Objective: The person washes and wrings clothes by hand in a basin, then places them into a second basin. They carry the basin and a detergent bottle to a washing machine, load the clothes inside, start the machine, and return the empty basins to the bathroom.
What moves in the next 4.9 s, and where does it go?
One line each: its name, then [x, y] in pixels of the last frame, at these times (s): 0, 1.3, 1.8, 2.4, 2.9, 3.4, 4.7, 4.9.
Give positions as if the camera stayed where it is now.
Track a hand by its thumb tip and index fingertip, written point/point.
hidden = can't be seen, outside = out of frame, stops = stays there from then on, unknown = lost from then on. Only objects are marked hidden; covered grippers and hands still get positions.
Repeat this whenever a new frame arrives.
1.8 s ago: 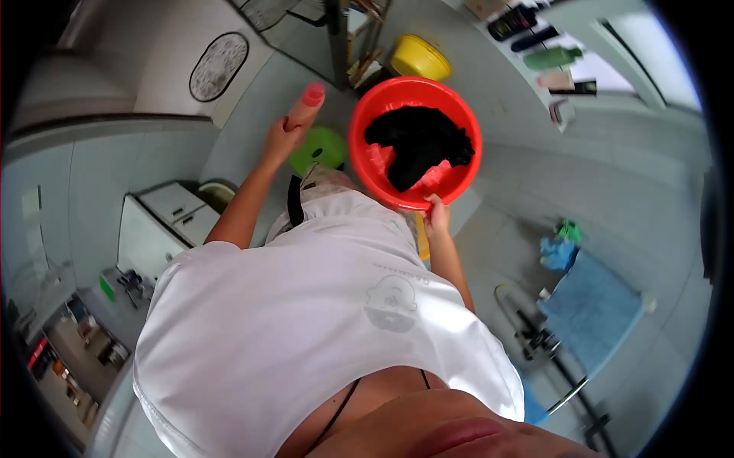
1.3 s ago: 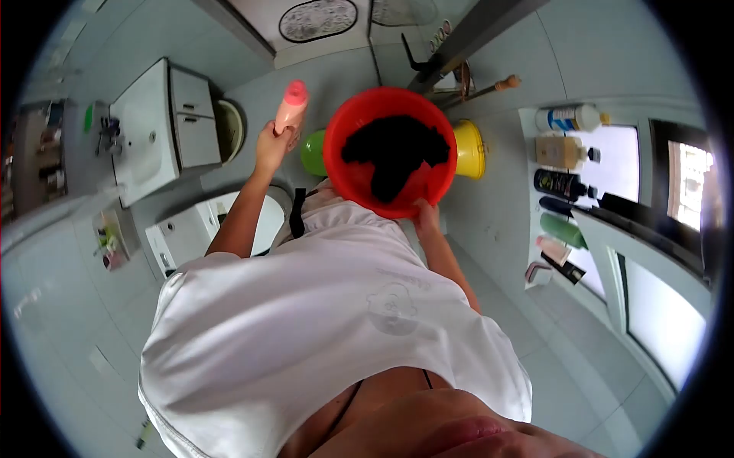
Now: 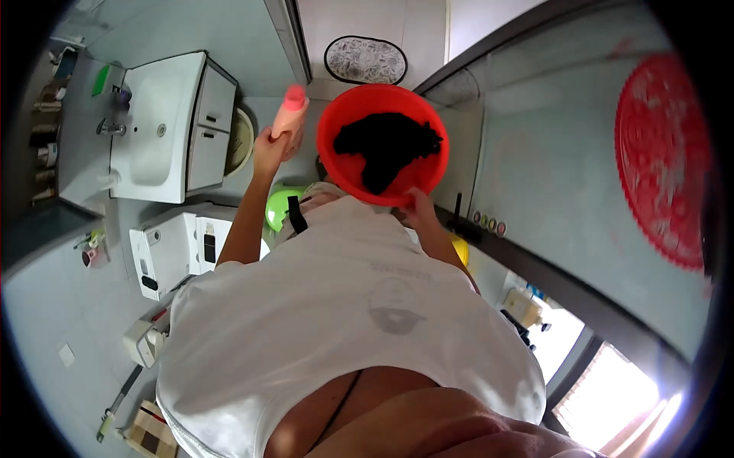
red plastic basin: [383, 144] outside outside outside outside outside hidden hidden
pink detergent bottle: [289, 118] outside outside outside outside outside hidden hidden
left hand: [288, 131]/[284, 132] outside outside outside outside outside unknown
right hand: [408, 188]/[410, 181] outside outside outside outside outside unknown

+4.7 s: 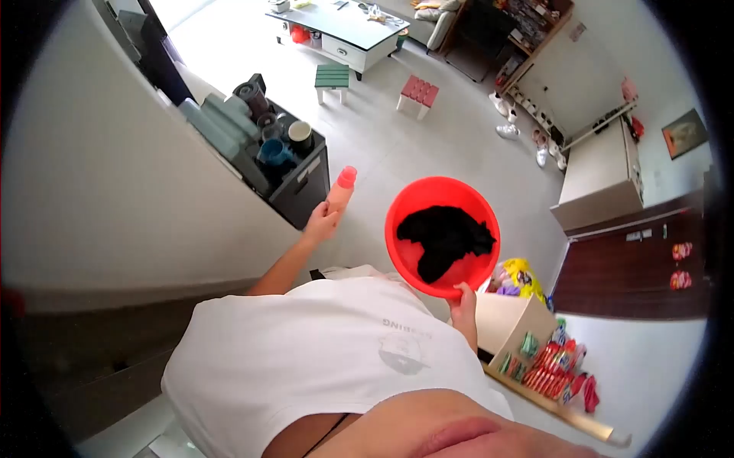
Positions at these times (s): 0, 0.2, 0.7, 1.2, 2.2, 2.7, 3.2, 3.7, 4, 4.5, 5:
red plastic basin: [443, 237] [458, 187] [396, 59] [323, 20] [236, 15] [229, 6] [218, 0] outside outside outside outside
pink detergent bottle: [338, 199] [364, 142] [340, 71] [288, 33] [212, 26] [210, 8] [203, 5] [198, 2] outside outside outside
larger black garment: [446, 227] [446, 227] [446, 227] [446, 227] [446, 227] [446, 227] [446, 227] [210, 6] [210, 3] outside outside
left hand: [340, 211]/[337, 209] [363, 148]/[363, 146] [343, 69]/[342, 74] [294, 26]/[296, 35] [220, 22]/[216, 27] [218, 5]/[215, 8] [210, 4]/[207, 5] [203, 1]/[200, 2] outside outside outside
right hand: [458, 284]/[463, 275] [476, 227]/[480, 220] [430, 71]/[429, 70] [355, 24]/[354, 25] [252, 10]/[253, 13] [244, 6]/[244, 9] [237, 4]/[239, 7] [214, 3]/[213, 2] [213, 1]/outside outside outside

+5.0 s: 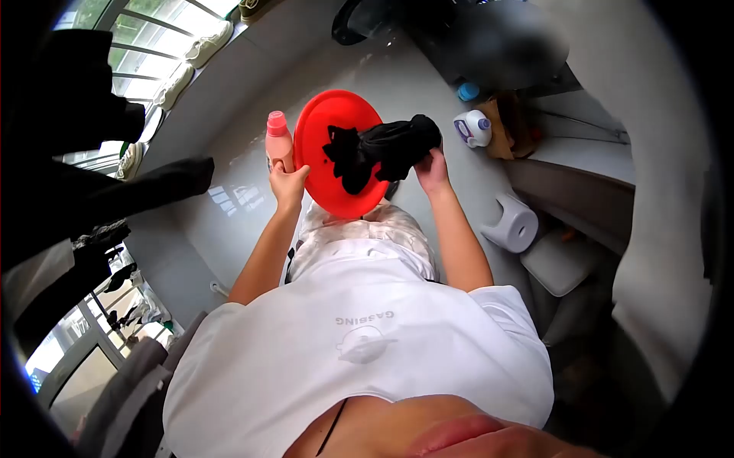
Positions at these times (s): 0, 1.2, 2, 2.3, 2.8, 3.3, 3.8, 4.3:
red plastic basin: [342, 153] [373, 59] [358, 62] [378, 60] [373, 65] [352, 83] [374, 68] [368, 73]
pink detergent bottle: [280, 145] [332, 59] [312, 64] [326, 57] [323, 65] [304, 92] [319, 67] [310, 76]
smaller black garment: [347, 160] [347, 160] [379, 60] hidden hidden hidden hidden hidden
washing machine door: [365, 19] [365, 19] [365, 19] [365, 19] [375, 12] [428, 8] [445, 8] [442, 8]
left hand: [305, 166]/[297, 167] [354, 68]/[349, 69] [335, 71]/[328, 72] [350, 64]/[343, 64] [348, 72]/[339, 71] [326, 94]/[318, 97] [343, 76]/[335, 75] [333, 85]/[329, 86]
right hand: [427, 145]/[427, 127] [400, 48]/[398, 52] [392, 62]/[386, 70] [457, 13]/[450, 9] outside [415, 16]/[411, 8] [450, 15]/[450, 15] [455, 16]/[455, 17]

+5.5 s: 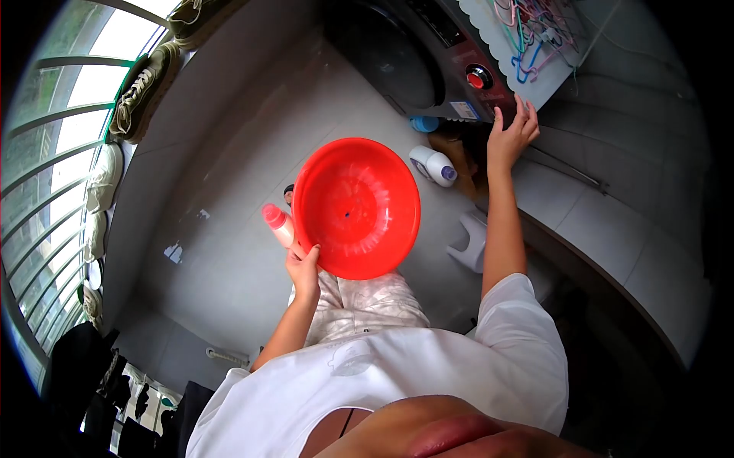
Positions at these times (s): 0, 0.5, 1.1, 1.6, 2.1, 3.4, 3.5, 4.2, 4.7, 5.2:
red plastic basin: [356, 208] [345, 209] [343, 207] [341, 206] [340, 207] [339, 206] [339, 206] [339, 205] [338, 203] [335, 219]
pink detergent bottle: [282, 228] [274, 231] [273, 231] [270, 231] [271, 232] [269, 231] [269, 231] [270, 229] [266, 231] [246, 268]
left hand: [316, 246]/[306, 235] [308, 246]/[297, 236] [307, 246]/[298, 237] [305, 245]/[296, 237] [305, 245]/[296, 236] [304, 245]/[295, 236] [304, 245]/[295, 235] [304, 243]/[297, 235] [302, 244]/[291, 234] [293, 275]/[278, 264]
right hand: [498, 109]/[513, 98] [489, 80]/[469, 74] [489, 78]/[477, 79] [490, 77]/[469, 75] [485, 75]/[474, 79] [491, 82]/[471, 74] [491, 83]/[470, 75] [457, 52]/[440, 49] [451, 44]/[432, 48] [412, 109]/[406, 112]

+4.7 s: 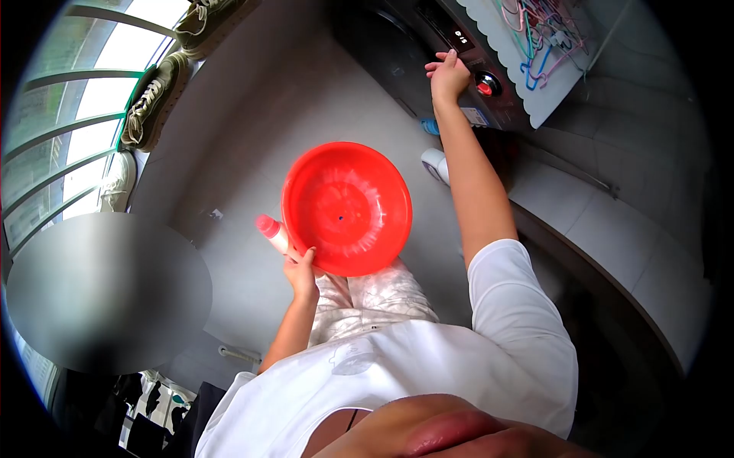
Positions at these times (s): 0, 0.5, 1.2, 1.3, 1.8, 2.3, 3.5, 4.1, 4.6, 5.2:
red plastic basin: [346, 208] [342, 226] [424, 321] [420, 350] [409, 409] [409, 432] [428, 444] [441, 437] [469, 430] [471, 422]
pink detergent bottle: [278, 236] [259, 285] [323, 309] [347, 325] [419, 386] [434, 421] [450, 430] [459, 417] [448, 428] [419, 424]
left hand: [312, 248]/[301, 239] [302, 278]/[289, 268] [354, 345]/[345, 327] [364, 360]/[354, 347] [409, 406]/[410, 398] [423, 428]/[424, 425] [448, 434]/[448, 430] [457, 420]/[456, 417] [445, 432]/[445, 428] [421, 426]/[417, 421]
right hand: [453, 51]/[434, 56] [416, 117]/[410, 119] [437, 342]/[440, 328] [421, 368]/[424, 358] [387, 419]/[390, 410] [386, 438]/[385, 431] [418, 448]/[416, 444] [432, 443]/[432, 439] [459, 437]/[460, 433] [466, 429]/[465, 424]

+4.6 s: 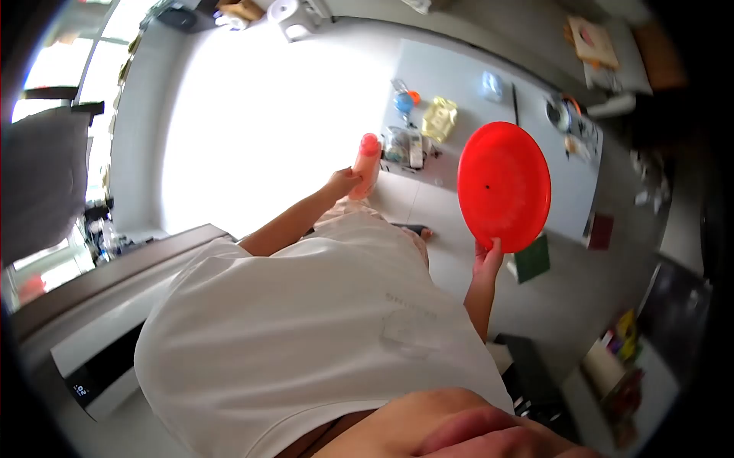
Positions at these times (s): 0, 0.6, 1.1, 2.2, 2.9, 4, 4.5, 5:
red plastic basin: [503, 187] [289, 51] outside [253, 24] outside [315, 160] [439, 364] [571, 350]
pink detergent bottle: [365, 166] [227, 133] [197, 54] [248, 29] outside hidden hidden hidden
left hand: [361, 179]/[361, 176] [232, 138]/[234, 140] [195, 56]/[199, 64] [251, 29]/[251, 31] [223, 6]/[230, 7] [308, 96]/[327, 91] [481, 337]/[490, 336] [583, 308]/[586, 299]
right hand: [495, 235]/[499, 230] [308, 73]/[313, 77] outside/[283, 4] [256, 16]/[261, 18] outside [288, 209]/[307, 215] [385, 368]/[387, 370] [550, 383]/[550, 380]

